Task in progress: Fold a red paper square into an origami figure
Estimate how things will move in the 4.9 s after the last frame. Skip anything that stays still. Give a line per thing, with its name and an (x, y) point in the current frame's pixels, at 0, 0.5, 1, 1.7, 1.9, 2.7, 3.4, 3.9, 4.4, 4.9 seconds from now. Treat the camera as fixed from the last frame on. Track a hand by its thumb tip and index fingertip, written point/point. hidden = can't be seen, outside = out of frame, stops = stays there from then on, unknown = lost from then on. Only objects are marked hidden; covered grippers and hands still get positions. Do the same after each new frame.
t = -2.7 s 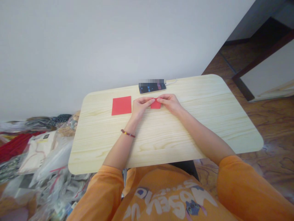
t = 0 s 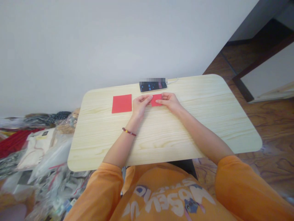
folded red origami paper: (157, 100) (157, 100) (156, 100) (156, 100) (155, 99) (157, 99) (156, 99) (156, 98) (157, 100) (157, 106)
left hand: (154, 96)/(151, 97) (154, 96)/(151, 96) (153, 95)/(151, 96) (154, 95)/(150, 97) (153, 94)/(149, 96) (154, 97)/(154, 95) (153, 99)/(153, 97) (153, 98)/(151, 97) (156, 99)/(151, 92) (158, 100)/(156, 101)
right hand: (155, 102)/(157, 99) (155, 102)/(157, 99) (158, 96)/(158, 98) (157, 93)/(162, 103) (158, 93)/(161, 102) (154, 101)/(156, 104) (157, 95)/(158, 101) (159, 92)/(162, 103) (159, 93)/(161, 97) (157, 99)/(160, 101)

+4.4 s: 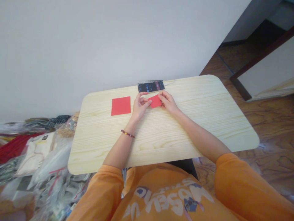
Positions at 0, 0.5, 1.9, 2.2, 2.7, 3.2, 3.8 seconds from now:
folded red origami paper: (155, 101) (156, 108) (151, 101) (152, 104) (155, 106) (157, 101) (156, 99)
left hand: (154, 101)/(149, 94) (156, 102)/(154, 103) (149, 96)/(148, 97) (151, 99)/(150, 99) (150, 102)/(150, 103) (154, 103)/(151, 99) (154, 103)/(151, 99)
right hand: (157, 94)/(160, 98) (156, 100)/(158, 103) (153, 99)/(155, 100) (153, 100)/(154, 100) (155, 100)/(155, 100) (156, 96)/(158, 97) (153, 102)/(156, 97)

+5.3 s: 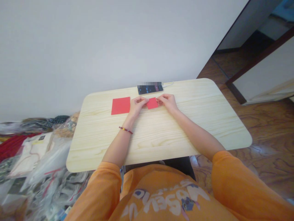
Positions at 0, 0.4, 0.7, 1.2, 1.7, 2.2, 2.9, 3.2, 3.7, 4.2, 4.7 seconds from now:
folded red origami paper: (152, 103) (153, 100) (154, 100) (153, 101) (150, 100) (151, 98) (154, 99) (149, 97) (148, 100) (148, 101) (153, 96)
left hand: (150, 100)/(148, 101) (150, 98)/(149, 96) (150, 100)/(150, 95) (151, 101)/(151, 95) (150, 98)/(147, 97) (150, 98)/(145, 96) (158, 105)/(150, 93) (148, 99)/(147, 94) (148, 99)/(147, 97) (149, 102)/(147, 99) (151, 105)/(151, 96)
right hand: (157, 98)/(158, 99) (155, 98)/(154, 95) (156, 98)/(156, 94) (156, 98)/(155, 95) (154, 99)/(155, 99) (154, 98)/(155, 99) (153, 101)/(157, 103) (156, 98)/(159, 98) (155, 99)/(154, 95) (153, 105)/(150, 103) (156, 97)/(158, 95)

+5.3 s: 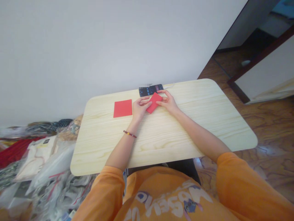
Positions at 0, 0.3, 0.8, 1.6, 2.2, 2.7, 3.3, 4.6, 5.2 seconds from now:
folded red origami paper: (154, 103) (155, 101) (153, 100) (148, 101) (149, 102) (153, 99) (151, 99) (149, 101) (154, 100)
right hand: (156, 103)/(158, 92) (155, 103)/(157, 95) (156, 101)/(156, 100) (153, 103)/(157, 106) (154, 101)/(156, 102) (156, 99)/(158, 94) (151, 109)/(150, 97) (156, 110)/(151, 103) (157, 100)/(160, 99)

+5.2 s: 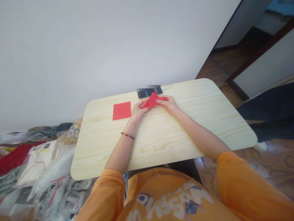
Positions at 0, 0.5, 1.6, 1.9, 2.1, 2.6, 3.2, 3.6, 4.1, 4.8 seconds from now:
folded red origami paper: (153, 101) (154, 104) (154, 104) (154, 104) (155, 104) (157, 105) stops

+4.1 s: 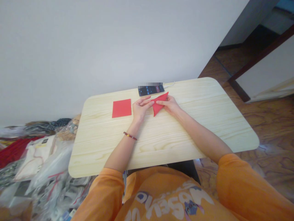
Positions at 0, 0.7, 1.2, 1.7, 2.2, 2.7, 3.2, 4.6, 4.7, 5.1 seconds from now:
right hand: (156, 102)/(158, 98) (156, 103)/(157, 99) (155, 103)/(157, 99) (156, 103)/(158, 99) (156, 101)/(157, 97) (159, 98)/(161, 97) (161, 94)/(164, 96) (163, 90)/(163, 98) (163, 90)/(161, 98) (159, 92)/(161, 102)

